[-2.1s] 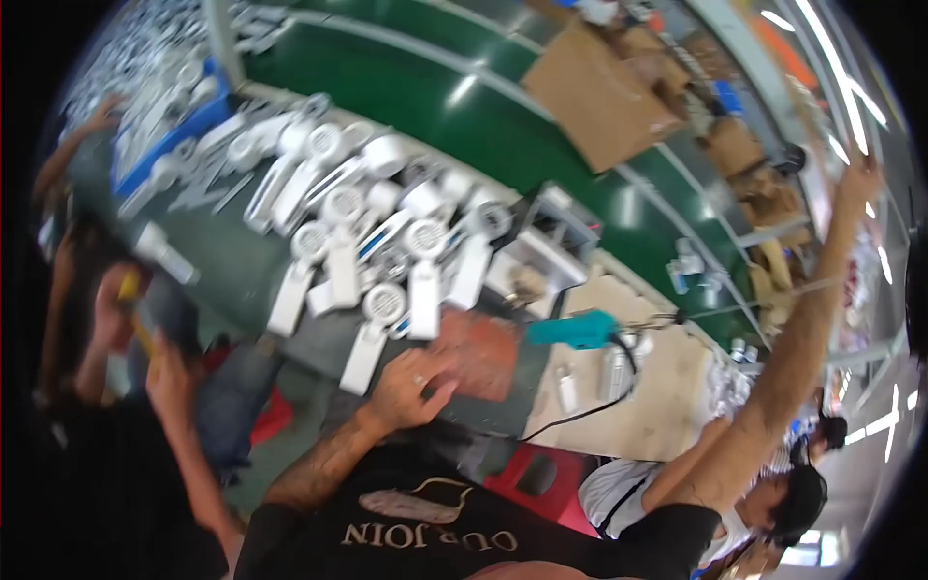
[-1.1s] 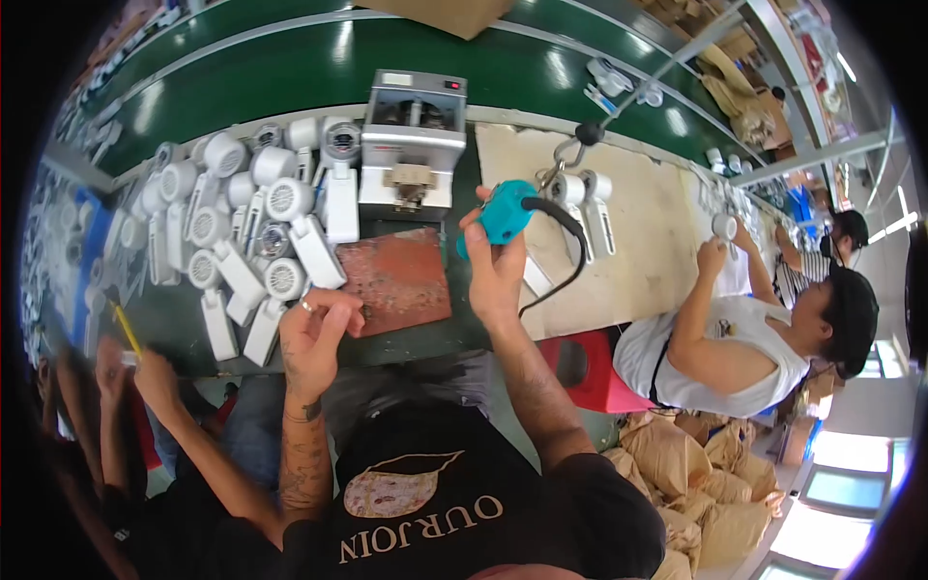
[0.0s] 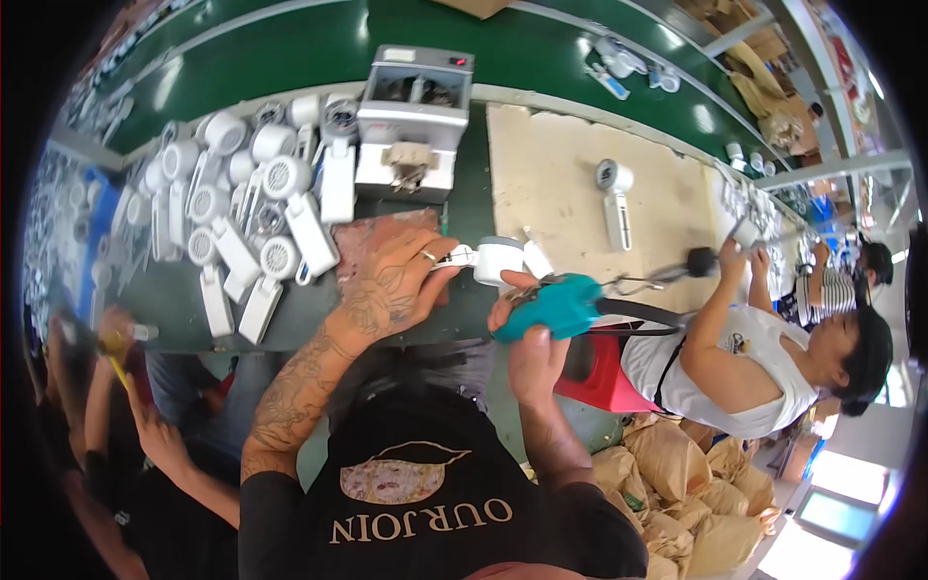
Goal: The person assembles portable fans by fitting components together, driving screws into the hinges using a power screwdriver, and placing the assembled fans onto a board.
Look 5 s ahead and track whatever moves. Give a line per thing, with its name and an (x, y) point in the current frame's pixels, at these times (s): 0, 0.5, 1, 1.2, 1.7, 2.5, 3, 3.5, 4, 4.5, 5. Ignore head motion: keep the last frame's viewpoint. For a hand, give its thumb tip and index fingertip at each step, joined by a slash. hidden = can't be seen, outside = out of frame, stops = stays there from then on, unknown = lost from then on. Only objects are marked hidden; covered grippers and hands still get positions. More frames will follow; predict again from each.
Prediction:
teal power screwdriver: (551, 309) (492, 249) (493, 251) (484, 253) (500, 246) (437, 123) (492, 187) (483, 198) (457, 133) (476, 172) (499, 222)
white portable fan: (476, 260) (408, 272) (414, 273) (413, 275) (415, 267) (419, 258) (425, 260) stops
left hand: (452, 268)/(454, 243) (423, 282)/(419, 251) (425, 282)/(414, 262) (425, 284)/(410, 267) (427, 277)/(418, 252) (433, 272)/(428, 234) (434, 275)/(428, 237) (436, 273)/(428, 235) (418, 266)/(425, 232) stops
right hand: (538, 325)/(518, 282) (477, 270)/(446, 209) (474, 271)/(453, 210) (458, 277)/(442, 214) (485, 264)/(459, 204) (402, 130)/(408, 123) (459, 191)/(452, 173) (439, 209)/(448, 203) (418, 132)/(419, 127) (442, 171)/(436, 156) (460, 230)/(459, 207)

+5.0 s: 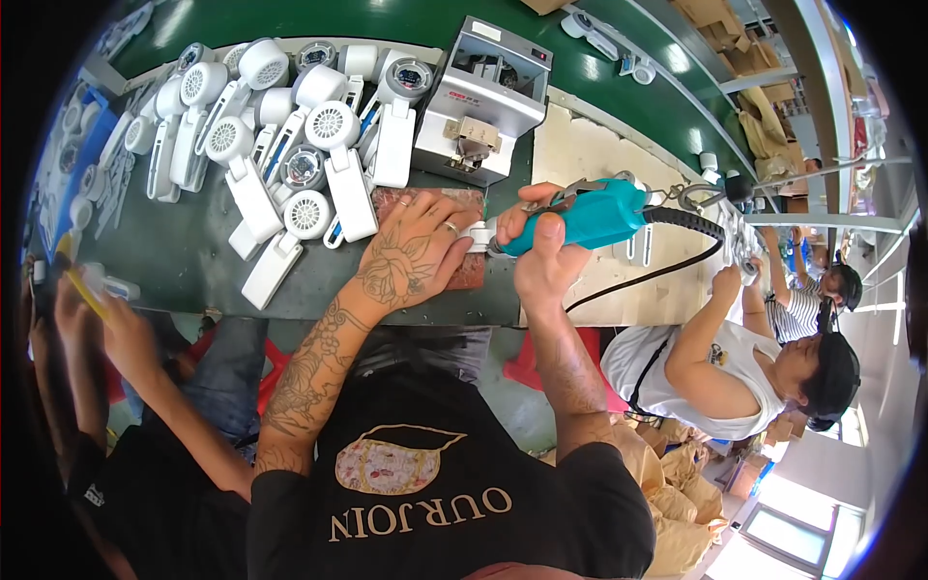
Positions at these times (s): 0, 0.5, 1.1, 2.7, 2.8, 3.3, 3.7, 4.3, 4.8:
teal power screwdriver: (583, 219) (572, 217) (646, 330) (623, 194) (609, 169) (539, 117) (590, 189) (591, 200) (575, 189)
white portable fan: (480, 236) (477, 233) (305, 179) (209, 230) stops
white portable fan: (631, 248) (631, 248) hidden (496, 234) (490, 232) (473, 237) (479, 232) stops
left hand: (467, 242)/(474, 215) (468, 241)/(477, 212) (283, 226)/(266, 194) (466, 239)/(474, 209) (470, 241)/(476, 209) (475, 253)/(468, 216) (473, 249)/(474, 212) stops
right hand: (550, 219)/(528, 193) (530, 220)/(519, 211) (668, 352)/(622, 293) (601, 201)/(567, 168) (580, 169)/(556, 145) (500, 112)/(490, 111) (559, 182)/(535, 162) (566, 195)/(539, 173) (539, 184)/(521, 181)

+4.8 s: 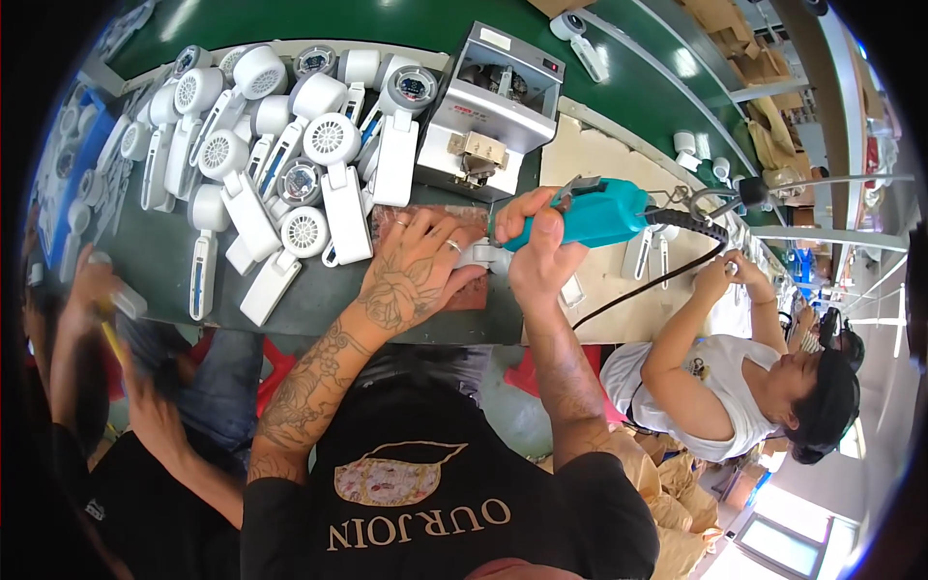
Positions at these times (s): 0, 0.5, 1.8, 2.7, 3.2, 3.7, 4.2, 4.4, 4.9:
teal power screwdriver: (583, 217) (566, 149) (585, 247) (644, 362) (626, 379) (633, 355) (601, 285) (591, 278) (587, 271)
white portable fan: (480, 255) (479, 256) (482, 256) (196, 230) (179, 287) stops
white portable fan: (639, 258) (639, 258) (639, 258) (639, 258) (659, 242) (622, 255) (473, 290) (464, 287) (469, 282)
left hand: (476, 272)/(476, 230) (465, 264)/(474, 231) (467, 265)/(479, 234) (208, 279)/(189, 262) (647, 261)/(629, 227) (580, 254)/(584, 237) (465, 288)/(471, 256) (468, 288)/(472, 255) (466, 290)/(459, 269)
right hand: (546, 213)/(528, 205) (523, 143)/(517, 128) (553, 246)/(533, 224) (647, 372)/(608, 314) (606, 385)/(596, 341) (624, 363)/(601, 322) (587, 316)/(540, 234) (579, 306)/(534, 229) (569, 297)/(526, 223)

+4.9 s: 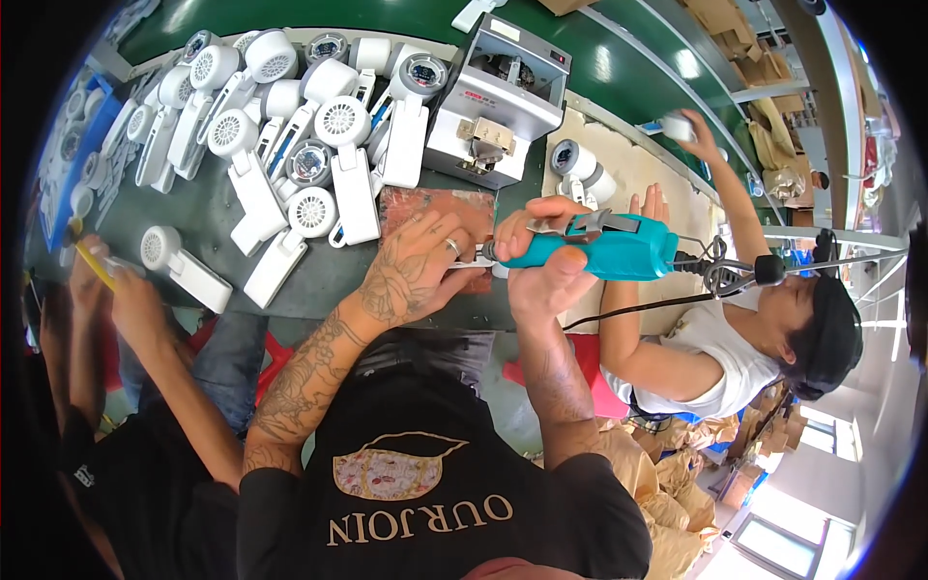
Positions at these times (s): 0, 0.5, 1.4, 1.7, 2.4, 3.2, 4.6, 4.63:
teal power screwdriver: (596, 248) (637, 243) (592, 160) (596, 194) (599, 178) (612, 222) (629, 329) (626, 328)
white portable fan: (478, 258) (490, 256) (486, 244) (488, 244) (489, 243) (490, 245) (177, 220) (168, 226)
left hand: (472, 273)/(466, 251) (479, 264)/(478, 239) (485, 258)/(484, 218) (484, 259)/(483, 217) (484, 255)/(482, 218) (475, 246)/(482, 218) (210, 254)/(181, 229) (195, 255)/(170, 233)
right hand: (579, 270)/(535, 202) (645, 253)/(581, 198) (561, 146)/(536, 137) (574, 188)/(542, 168) (570, 156)/(542, 149) (585, 212)/(557, 187) (654, 350)/(605, 302) (649, 345)/(600, 300)

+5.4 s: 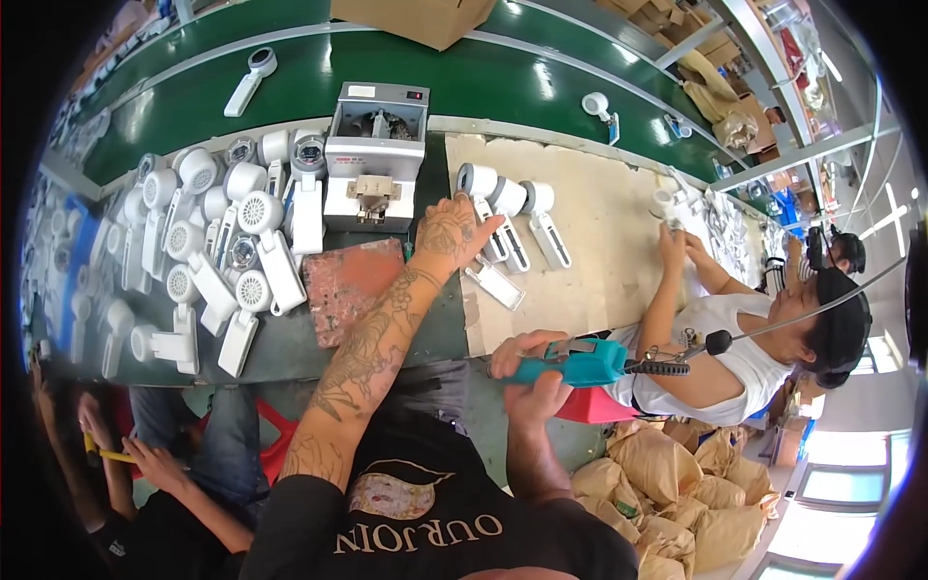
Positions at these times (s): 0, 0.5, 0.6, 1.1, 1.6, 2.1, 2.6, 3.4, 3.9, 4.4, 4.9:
teal power screwdriver: (568, 362) (556, 343) (551, 338) (421, 150) (425, 167) (443, 204) (434, 190) (455, 207) (463, 236) (460, 240) (480, 243)
white portable fan: (481, 207) (495, 237) (461, 267) (390, 283) (388, 275) (389, 276) (391, 276) (392, 275) (390, 272) (389, 275) (404, 291)
left hand: (499, 224)/(461, 208) (479, 256)/(470, 232) (443, 283)/(438, 260) (392, 295)/(388, 261) (393, 290)/(385, 253) (394, 292)/(386, 255) (397, 291)/(386, 257) (385, 284)/(388, 254) (386, 282)/(387, 255) (386, 286)/(388, 256) (393, 311)/(395, 286)
right hand: (559, 380)/(527, 337) (546, 358)/(510, 318) (545, 355)/(505, 312) (376, 158)/(377, 149) (385, 165)/(384, 170) (408, 205)/(409, 200) (397, 194)/(398, 200) (415, 207)/(410, 199) (424, 244)/(418, 232) (426, 250)/(422, 235) (465, 241)/(444, 234)

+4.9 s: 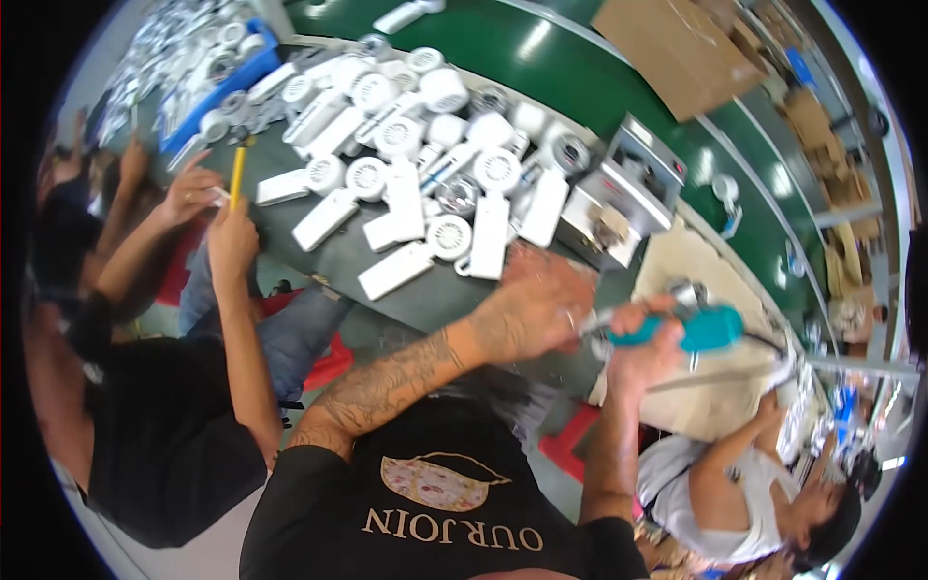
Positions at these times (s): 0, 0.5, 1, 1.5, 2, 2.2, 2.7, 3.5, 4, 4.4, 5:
teal power screwdriver: (682, 329) (683, 419) (671, 459) (681, 425) (697, 235) (682, 224) (693, 284) (693, 262) (672, 227) (686, 314) (675, 316)
white portable fan: (592, 325) (281, 135) hidden hidden hidden hidden hidden hidden hidden hidden hidden
white portable fan: (692, 327) (692, 327) (691, 324) (693, 338) (613, 308) (601, 304) (608, 301) (604, 307) (599, 308) (610, 309) (601, 309)
left hand: (564, 333)/(581, 314) (299, 170)/(287, 150) (676, 339)/(654, 299) (615, 325)/(619, 305) (578, 307)/(588, 287) (581, 318)/(590, 287) (581, 317)/(591, 283) (577, 314)/(581, 284) (569, 309)/(585, 286) (575, 307)/(589, 284) (568, 310)/(584, 290)
right hand: (678, 323)/(652, 301) (683, 422)/(664, 380) (654, 467)/(649, 419) (672, 434)/(656, 386) (682, 227)/(660, 200) (661, 211)/(646, 200) (674, 269)/(655, 250) (668, 240)/(650, 232) (650, 215)/(638, 209) (665, 304)/(646, 278) (649, 305)/(633, 294)

